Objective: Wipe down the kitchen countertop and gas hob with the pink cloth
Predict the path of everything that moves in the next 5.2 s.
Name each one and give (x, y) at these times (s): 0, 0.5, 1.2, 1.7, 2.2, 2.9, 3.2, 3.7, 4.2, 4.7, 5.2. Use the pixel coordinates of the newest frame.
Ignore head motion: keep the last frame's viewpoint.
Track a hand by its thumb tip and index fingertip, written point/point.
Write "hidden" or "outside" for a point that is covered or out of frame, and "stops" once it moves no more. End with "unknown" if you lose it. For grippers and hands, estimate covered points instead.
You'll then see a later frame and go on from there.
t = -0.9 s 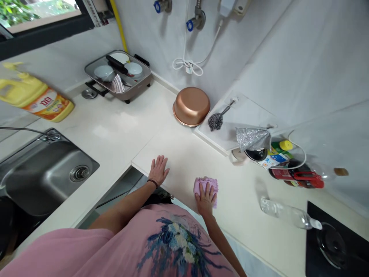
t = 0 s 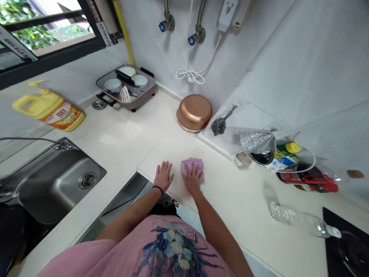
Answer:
pink cloth: (193, 169) (193, 188) (211, 200) (237, 218) (253, 229) (214, 202) (235, 216) (227, 208) (202, 192) (238, 216) (193, 150)
left hand: (172, 175)/(171, 164) (172, 174)/(171, 164) (172, 174)/(171, 164) (172, 174)/(171, 163) (172, 174)/(171, 163) (172, 173)/(170, 164) (172, 173)/(170, 164) (171, 174)/(170, 164) (172, 175)/(171, 164) (151, 167)/(151, 156) (125, 165)/(123, 155)
right hand: (184, 176)/(187, 166) (183, 195)/(185, 184) (203, 197)/(207, 188) (227, 210)/(228, 201) (247, 220)/(258, 223) (203, 203)/(208, 193) (228, 215)/(233, 207) (219, 204)/(226, 198) (193, 195)/(196, 185) (236, 206)/(244, 208) (186, 146)/(193, 143)

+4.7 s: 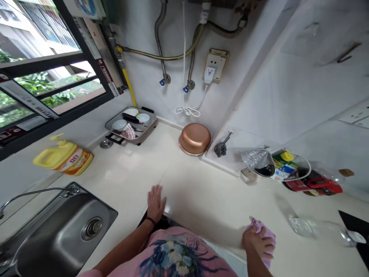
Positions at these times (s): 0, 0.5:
pink cloth: (261, 239) (199, 173)
left hand: (163, 198)/(161, 187) (137, 202)/(133, 191)
right hand: (256, 227)/(264, 228) (192, 170)/(197, 166)

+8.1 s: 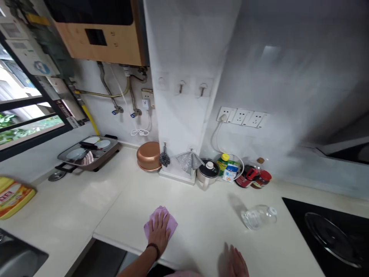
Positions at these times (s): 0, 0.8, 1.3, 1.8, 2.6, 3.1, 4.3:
pink cloth: (161, 225) (170, 227) (171, 224) (171, 222) (175, 236) (179, 246) (257, 229)
clear plastic bottle: (259, 217) (259, 217) (253, 222) (259, 243) (212, 216) (193, 206) (188, 207)
left hand: (168, 230)/(168, 216) (177, 230)/(175, 217) (177, 227)/(176, 215) (178, 225)/(177, 213) (180, 240)/(181, 226) (185, 260)/(188, 239) (268, 243)/(266, 230)
right hand: (231, 265)/(231, 250) (253, 223)/(270, 223) (252, 222)/(256, 220) (267, 236)/(256, 239) (208, 223)/(217, 213) (188, 215)/(199, 200) outside

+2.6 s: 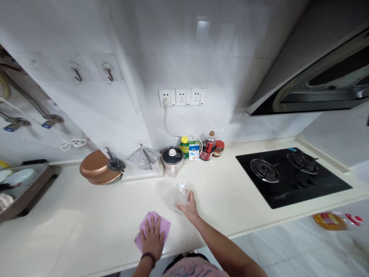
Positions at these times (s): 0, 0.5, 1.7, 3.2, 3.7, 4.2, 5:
pink cloth: (153, 232) (160, 237) (221, 188) (219, 166) (227, 163) (229, 163) (234, 193)
clear plastic bottle: (182, 197) (163, 196) stops
left hand: (159, 232)/(158, 219) (169, 245)/(167, 226) (229, 194)/(227, 185) (226, 169)/(223, 163) (234, 167)/(231, 160) (237, 166)/(234, 160) (240, 199)/(241, 190)
right hand: (177, 205)/(185, 192) (158, 208)/(167, 189) (258, 221)/(260, 209) unknown

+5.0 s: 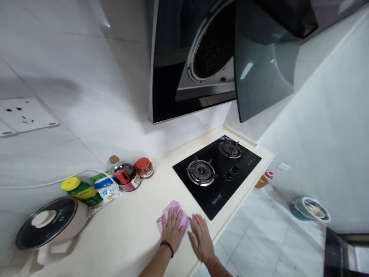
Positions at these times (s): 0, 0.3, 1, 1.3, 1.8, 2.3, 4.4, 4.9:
pink cloth: (173, 220) (137, 229) (166, 237) (177, 222) (162, 266) (155, 276) (234, 206) (195, 236)
left hand: (180, 226)/(181, 211) (144, 228)/(143, 216) (174, 244)/(174, 227) (186, 231)/(185, 214) outside/(172, 254) outside/(121, 262) unknown
right hand: (192, 234)/(192, 219) (191, 234)/(191, 219) (191, 235)/(192, 219) (191, 235)/(192, 218) (192, 233)/(193, 217) outside/(144, 272) (228, 210)/(230, 201) (190, 252)/(186, 233)

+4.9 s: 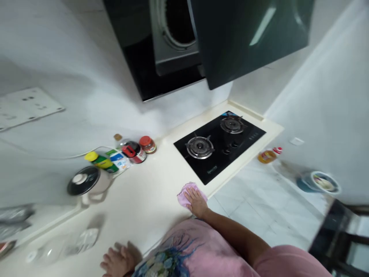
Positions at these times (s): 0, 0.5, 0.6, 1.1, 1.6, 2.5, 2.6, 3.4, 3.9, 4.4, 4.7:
pink cloth: (191, 195) (177, 181) (177, 193) (188, 193) (169, 165) (197, 189) (198, 188) (145, 212) (169, 161) (129, 184) (133, 178)
right hand: (186, 206)/(184, 193) (172, 190)/(171, 179) (175, 201)/(171, 190) (186, 203)/(182, 192) (162, 171)/(166, 162) (195, 198)/(193, 187) (196, 197)/(195, 185) (146, 225)/(140, 216) (162, 164)/(167, 156) (125, 191)/(127, 181) (131, 185)/(129, 178)

